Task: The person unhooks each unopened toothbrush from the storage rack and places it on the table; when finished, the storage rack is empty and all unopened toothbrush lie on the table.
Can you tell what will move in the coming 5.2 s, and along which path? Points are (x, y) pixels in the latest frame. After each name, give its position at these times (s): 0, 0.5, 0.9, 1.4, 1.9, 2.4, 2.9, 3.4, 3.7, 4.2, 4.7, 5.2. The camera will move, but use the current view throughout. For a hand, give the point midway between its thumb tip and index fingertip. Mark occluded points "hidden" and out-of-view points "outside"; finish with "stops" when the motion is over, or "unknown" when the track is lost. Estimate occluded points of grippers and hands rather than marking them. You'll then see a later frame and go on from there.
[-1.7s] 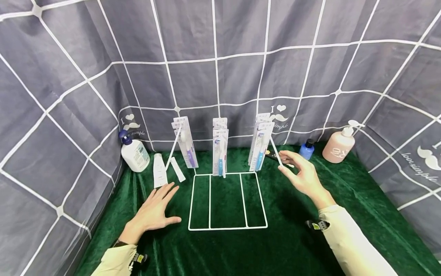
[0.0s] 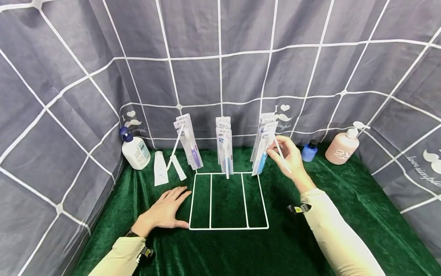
packaged blue toothbrush: (264, 150) (265, 149) (265, 151) (266, 157) (270, 165) (275, 179) (282, 199) (297, 205) (301, 193) (285, 194) (277, 202) (275, 205)
right hand: (274, 146) (273, 145) (275, 144) (278, 148) (281, 157) (285, 171) (293, 191) (311, 195) (315, 178) (293, 175) (279, 184) (276, 188)

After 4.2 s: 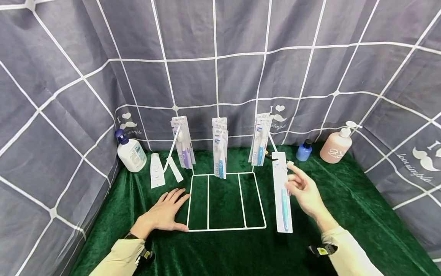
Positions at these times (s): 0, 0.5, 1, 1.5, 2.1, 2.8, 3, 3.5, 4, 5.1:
packaged blue toothbrush: (282, 192) (274, 200) (271, 203) (272, 203) (275, 206) stops
packaged blue toothbrush: (260, 143) (260, 143) (260, 143) (260, 143) (260, 143) (260, 143) (260, 142) (258, 144) (260, 148) (271, 172)
right hand: (289, 174) (275, 184) (273, 187) (275, 190) (276, 162) (271, 142) (268, 141) (266, 141) (269, 139) (279, 165)

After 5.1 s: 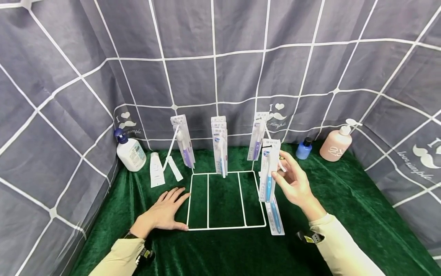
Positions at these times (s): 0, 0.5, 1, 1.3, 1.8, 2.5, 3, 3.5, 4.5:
packaged blue toothbrush: (269, 171) (275, 185) (282, 201) (287, 205) (301, 187) (289, 198) (287, 202) (286, 203) (286, 207)
right hand: (278, 164) (284, 177) (292, 190) (298, 193) (313, 170) (291, 180) (287, 186) (289, 189) (281, 165)

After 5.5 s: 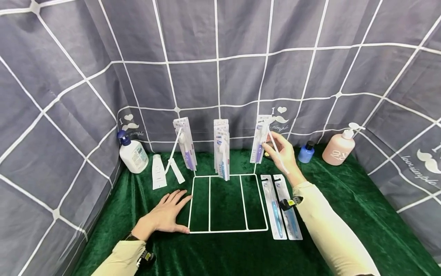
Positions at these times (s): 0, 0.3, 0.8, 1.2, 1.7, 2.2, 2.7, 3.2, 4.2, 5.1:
packaged purple toothbrush: (260, 140) (260, 139) (260, 141) (260, 143) (263, 149) (267, 159) (273, 173) (280, 191) (307, 200) (309, 194)
right hand: (268, 140) (266, 140) (267, 138) (269, 136) (272, 143) (276, 152) (282, 166) (289, 182) (314, 189) (313, 179)

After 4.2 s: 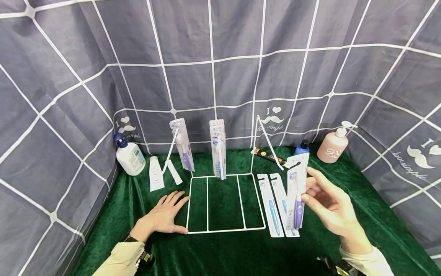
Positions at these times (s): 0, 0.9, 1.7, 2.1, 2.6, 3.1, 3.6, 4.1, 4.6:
packaged purple toothbrush: hidden (300, 187) (299, 200) (298, 200) (297, 201) (290, 192) stops
right hand: (308, 185) (308, 176) (301, 188) (299, 187) (301, 190) (302, 188) (290, 178) (266, 171) (245, 164)

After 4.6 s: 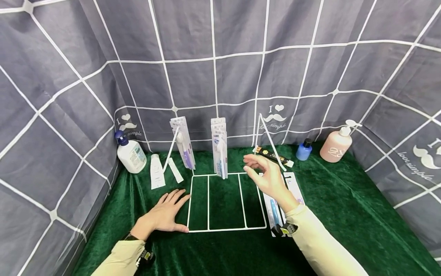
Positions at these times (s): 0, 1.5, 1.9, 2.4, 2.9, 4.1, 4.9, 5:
packaged blue toothbrush: (220, 154) (220, 157) (221, 160) (222, 164) (222, 173) (226, 196) (230, 207) (234, 205)
right hand: (247, 163) (227, 152) (228, 154) (229, 159) (229, 167) (233, 189) (239, 206) (244, 204)

